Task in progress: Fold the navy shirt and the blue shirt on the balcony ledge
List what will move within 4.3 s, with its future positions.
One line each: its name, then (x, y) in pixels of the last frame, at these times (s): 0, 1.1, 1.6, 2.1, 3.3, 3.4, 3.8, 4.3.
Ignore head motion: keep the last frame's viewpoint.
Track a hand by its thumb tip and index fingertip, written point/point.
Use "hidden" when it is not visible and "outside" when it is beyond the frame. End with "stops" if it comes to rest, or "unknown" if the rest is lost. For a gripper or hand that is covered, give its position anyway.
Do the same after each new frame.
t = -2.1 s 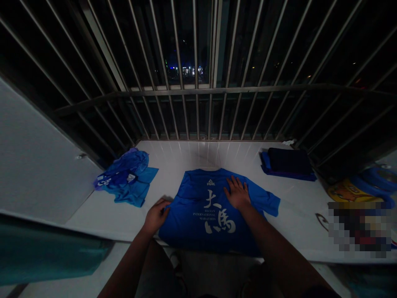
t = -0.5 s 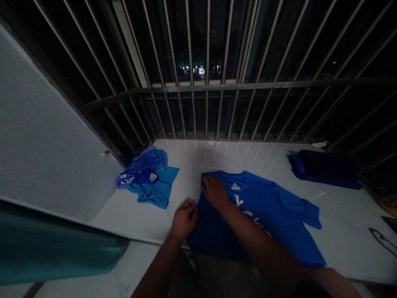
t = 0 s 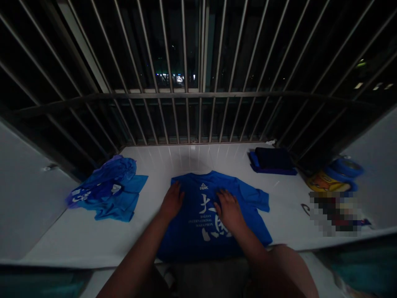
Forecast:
blue T-shirt with white print: (208, 215) (203, 213) (203, 214) (204, 215) (207, 209) stops
left hand: (180, 192)/(180, 185) (234, 182)/(229, 178) (229, 185)/(232, 176) (199, 185)/(201, 183) (185, 175)/(180, 168) (185, 174)/(179, 168) (183, 173)/(180, 168) (187, 168)/(188, 166)
right hand: (216, 203)/(216, 193) (229, 230)/(222, 220) (244, 229)/(239, 220) (222, 193)/(224, 181) (218, 173)/(222, 166) (218, 173)/(222, 166) (217, 172)/(222, 165) (214, 166)/(214, 162)

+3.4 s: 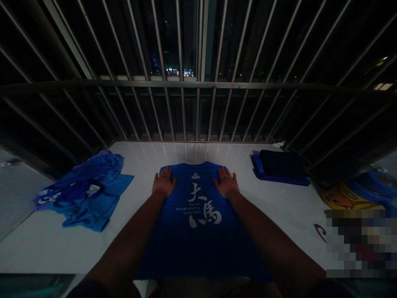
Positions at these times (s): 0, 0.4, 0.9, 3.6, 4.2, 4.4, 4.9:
blue T-shirt with white print: (198, 219) (198, 218) (197, 216) (195, 268) (199, 219) stops
left hand: (175, 176)/(171, 168) (173, 174)/(171, 168) (180, 168)/(181, 167) (95, 210)/(103, 195) (180, 192)/(180, 184) (167, 194)/(166, 185) (148, 187)/(143, 193)
right hand: (214, 177)/(220, 168) (213, 176)/(220, 167) (211, 168)/(211, 163) (275, 198)/(275, 186) (213, 193)/(216, 181) (213, 197)/(217, 185) (213, 196)/(217, 184)

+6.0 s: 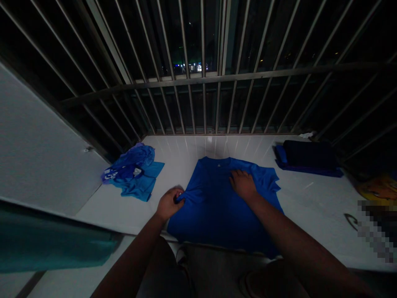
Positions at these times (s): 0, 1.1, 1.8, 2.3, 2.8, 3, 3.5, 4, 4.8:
left hand: (182, 199)/(183, 194) (177, 198)/(182, 191) (180, 190)/(181, 194) stops
right hand: (229, 177)/(230, 172) (185, 173)/(186, 173) (185, 190)/(187, 187) (188, 173)/(189, 164) (264, 175)/(275, 175) (265, 177)/(272, 179) (250, 198)/(243, 188) (262, 199)/(258, 197) (258, 202)/(251, 196)

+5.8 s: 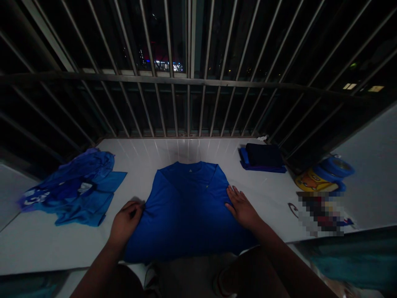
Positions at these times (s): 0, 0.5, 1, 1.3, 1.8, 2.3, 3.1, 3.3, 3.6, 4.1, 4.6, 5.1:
blue T-shirt with white print: (189, 210) (192, 210) (193, 210) (192, 210) (192, 218) (192, 219) (190, 216) (190, 215) (192, 216) (192, 211) stops
right hand: (225, 203)/(223, 189) (220, 168)/(221, 169) (220, 167)/(220, 167) (223, 171)/(223, 170) (232, 193)/(228, 191) (227, 181)/(227, 178) (222, 176)/(221, 174) (222, 172)/(219, 168) (215, 191)/(216, 178) (212, 178)/(214, 168) stops

